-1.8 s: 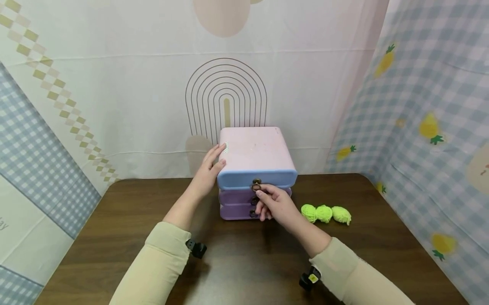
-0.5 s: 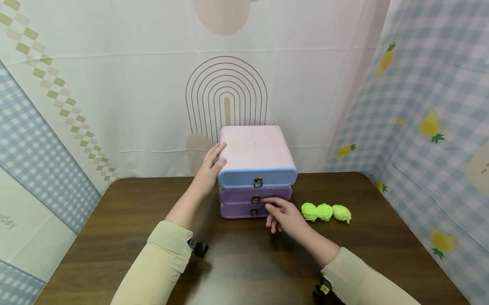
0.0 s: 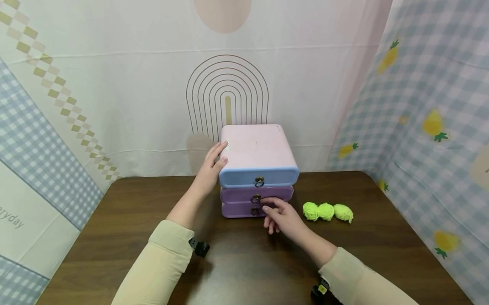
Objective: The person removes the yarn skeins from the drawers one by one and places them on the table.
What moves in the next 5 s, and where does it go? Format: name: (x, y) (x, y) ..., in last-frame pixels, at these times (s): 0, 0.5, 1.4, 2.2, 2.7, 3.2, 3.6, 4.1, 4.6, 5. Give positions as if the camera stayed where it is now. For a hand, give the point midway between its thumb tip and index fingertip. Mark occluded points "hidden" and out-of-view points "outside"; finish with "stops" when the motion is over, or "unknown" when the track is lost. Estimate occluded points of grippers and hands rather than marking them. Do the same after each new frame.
purple drawer with ring pull: (257, 195) (256, 195) (257, 195) (257, 199) (258, 207) (260, 217) stops
right hand: (262, 204) (258, 206) (256, 203) (256, 208) (258, 221) (261, 238) (263, 241) stops

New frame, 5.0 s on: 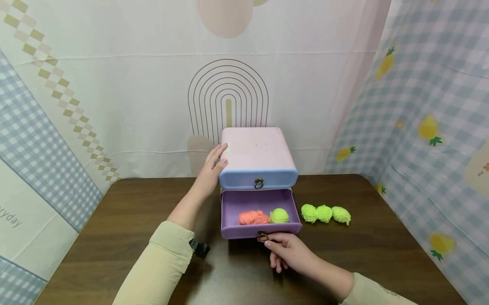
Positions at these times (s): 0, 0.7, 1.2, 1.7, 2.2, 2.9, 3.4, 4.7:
right hand: (264, 244) (274, 241) (277, 227) (278, 208) (276, 207) (280, 217) (281, 219) (281, 210)

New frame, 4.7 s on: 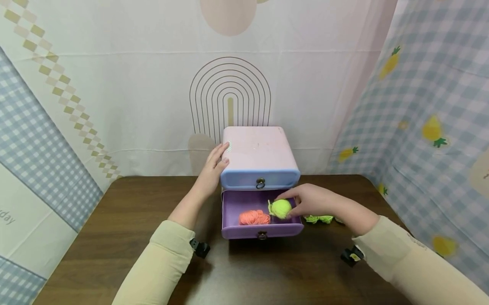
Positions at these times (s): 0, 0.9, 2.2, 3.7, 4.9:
neon green yarn ball: (281, 208) (310, 203) (324, 231) (318, 229) (316, 231)
right hand: (282, 210) (310, 203) (324, 230) (321, 226) (315, 213)

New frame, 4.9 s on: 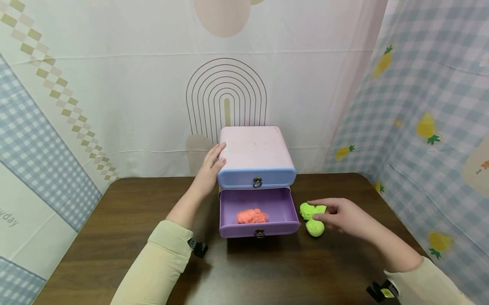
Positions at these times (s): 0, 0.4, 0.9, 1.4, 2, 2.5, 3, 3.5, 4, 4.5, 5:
coral orange yarn skein: (252, 217) (252, 217) (252, 217) (252, 217) (251, 217) (252, 217) (251, 213) (255, 206) (267, 199) (300, 201) (336, 214)
right hand: (311, 211) (291, 205) (262, 210) (255, 212) (256, 218) (258, 219) (258, 213) (262, 205) (275, 199) (308, 201) (341, 213)

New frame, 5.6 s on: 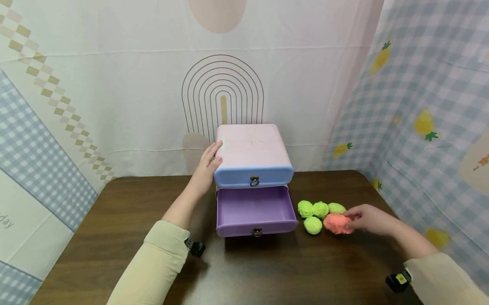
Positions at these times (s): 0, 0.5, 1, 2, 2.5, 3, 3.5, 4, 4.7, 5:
right hand: (343, 223) (340, 223) (342, 218) (322, 225) (307, 237) (290, 242) (276, 243) (266, 244) (258, 242) (257, 241)

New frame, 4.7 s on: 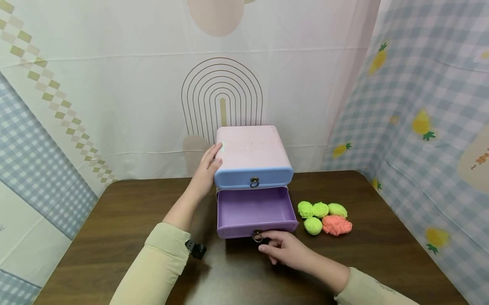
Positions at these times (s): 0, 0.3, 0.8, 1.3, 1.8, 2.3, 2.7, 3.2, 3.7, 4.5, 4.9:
purple drawer with ring pull: (256, 218) (256, 218) (256, 218) (256, 218) (255, 214) (254, 208) (253, 200) (252, 196) stops
right hand: (259, 243) (258, 242) (257, 241) (257, 239) (256, 234) (255, 223) (252, 210) (252, 205) (252, 207) (258, 213) (258, 215)

